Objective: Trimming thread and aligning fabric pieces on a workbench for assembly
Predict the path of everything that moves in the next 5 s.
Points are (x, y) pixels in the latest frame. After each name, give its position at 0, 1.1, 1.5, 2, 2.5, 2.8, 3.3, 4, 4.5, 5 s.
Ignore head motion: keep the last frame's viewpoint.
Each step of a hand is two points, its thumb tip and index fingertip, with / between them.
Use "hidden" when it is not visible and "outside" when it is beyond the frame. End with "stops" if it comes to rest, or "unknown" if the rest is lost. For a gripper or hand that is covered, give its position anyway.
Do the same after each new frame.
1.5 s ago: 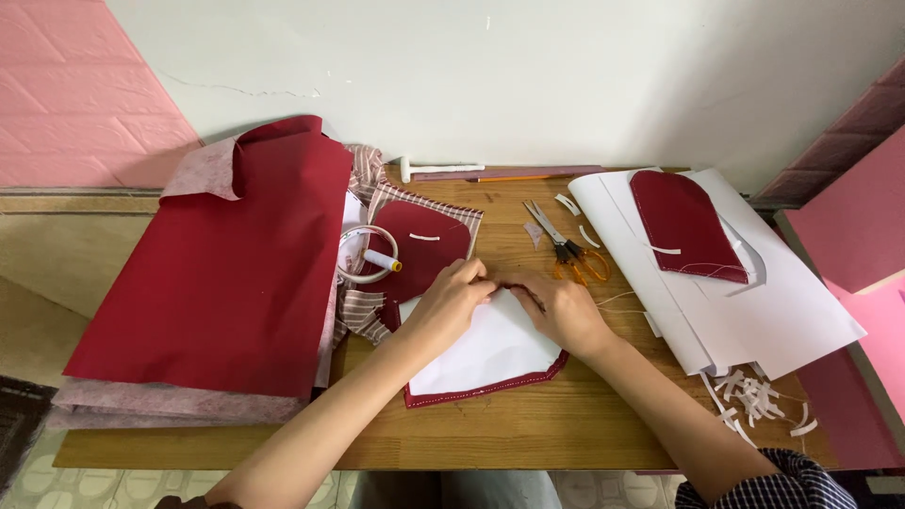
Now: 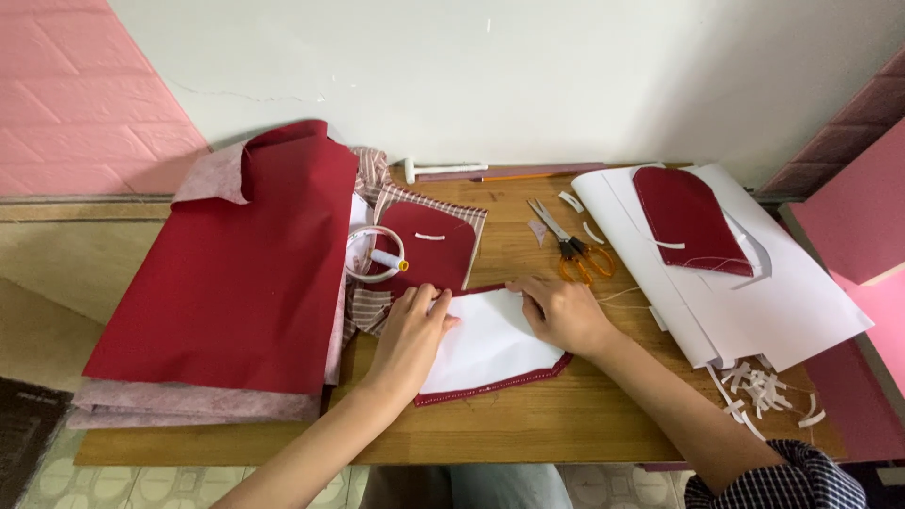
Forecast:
red fabric piece with white lining: (478, 342) (478, 342) (483, 344) (485, 342) (492, 344) (494, 344) (495, 345) (495, 349) stops
sewing needle with white thread: hidden hidden hidden (532, 280) (555, 257) (533, 274) (534, 280) (538, 289) (536, 292) (541, 285)
left hand: (460, 324)/(447, 297) (456, 321)/(469, 306) (469, 320)/(477, 314) (525, 297)/(512, 278) (525, 281)/(526, 276) (524, 285)/(530, 277) (529, 286)/(532, 282) stops
right hand: (525, 296)/(512, 286) (526, 297)/(513, 286) (540, 290)/(539, 280) (539, 278)/(535, 274) (562, 261)/(559, 255) (546, 270)/(540, 271) (546, 274)/(541, 279) (553, 277)/(548, 286) (542, 286)/(542, 294) (546, 279)/(546, 282)

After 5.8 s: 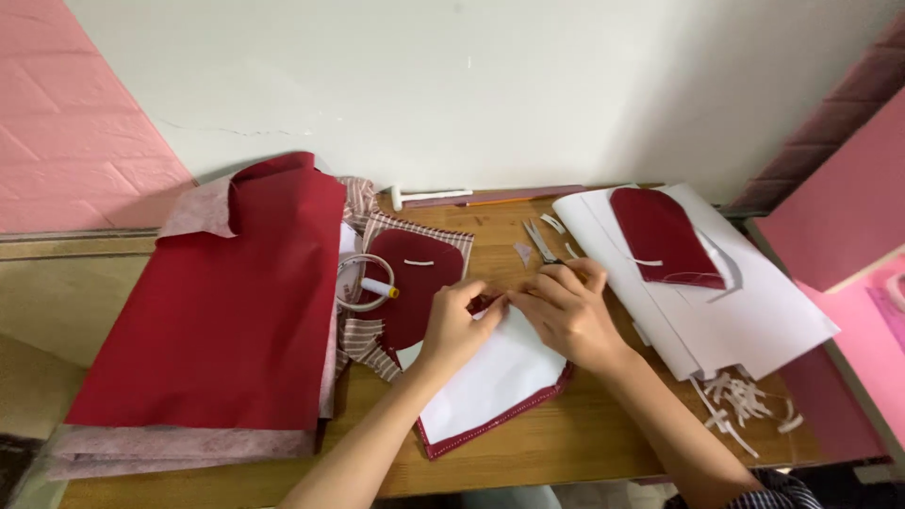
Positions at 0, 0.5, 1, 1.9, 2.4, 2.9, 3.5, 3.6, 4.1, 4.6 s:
red fabric piece with white lining: (479, 369) (469, 362) (473, 353) (469, 347) (475, 344) (476, 344) (477, 346) (475, 346) (467, 332) (465, 349)
sewing needle with white thread: (506, 294) (787, 317) (674, 298) (487, 267) (477, 270) (477, 271) (475, 272) (476, 274) (511, 253) (506, 269)
left hand: (511, 298)/(504, 297) (479, 288)/(477, 291) (466, 280)/(464, 281) (469, 276)/(471, 269) (470, 277)/(469, 269) (470, 279)/(470, 271) (465, 276)/(469, 276) (465, 277)/(468, 276) (462, 272)/(469, 273) (485, 285)/(485, 293)
right hand: (518, 296)/(521, 304) (841, 370)/(847, 343) unknown

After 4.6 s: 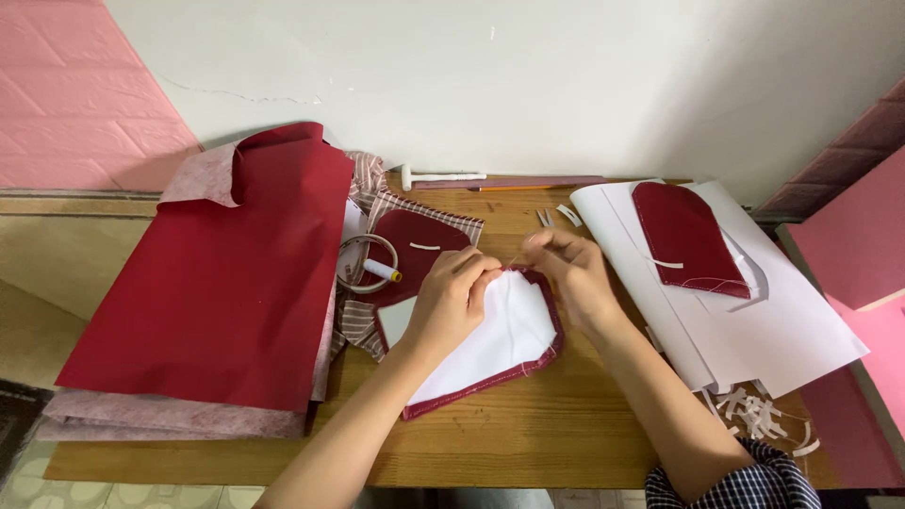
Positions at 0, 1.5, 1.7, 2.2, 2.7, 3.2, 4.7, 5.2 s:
red fabric piece with white lining: (471, 335) (467, 334) (467, 336) (465, 340) (467, 352) (471, 347) (456, 322) (456, 319)
sewing needle with white thread: (520, 254) (513, 268) (512, 271) (514, 277) (524, 298) (520, 290) (510, 268) hidden
left hand: (496, 270)/(496, 278) (500, 278)/(505, 274) (501, 278)/(505, 275) (501, 283)/(508, 279) (510, 303)/(517, 300) (511, 296)/(516, 290) (479, 257)/(476, 257) (477, 256)/(472, 254)
right hand: (537, 243)/(535, 247) (520, 264)/(520, 262) (518, 269)/(519, 268) (518, 274)/(519, 271) (520, 299)/(523, 296) (519, 291)/(519, 288) (504, 289)/(509, 289) unknown

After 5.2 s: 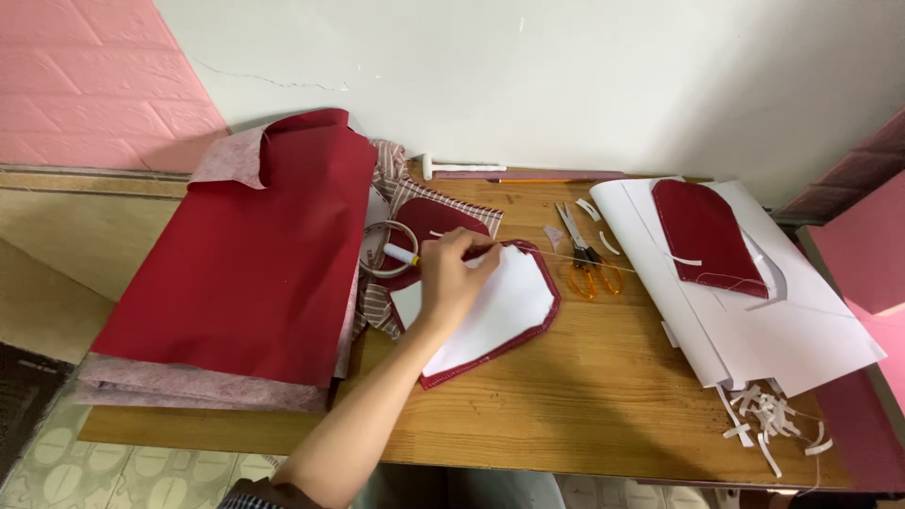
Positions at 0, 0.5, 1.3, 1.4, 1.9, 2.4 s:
red fabric piece with white lining: (474, 308) (478, 309) (473, 311) (473, 311) (489, 320) (500, 325)

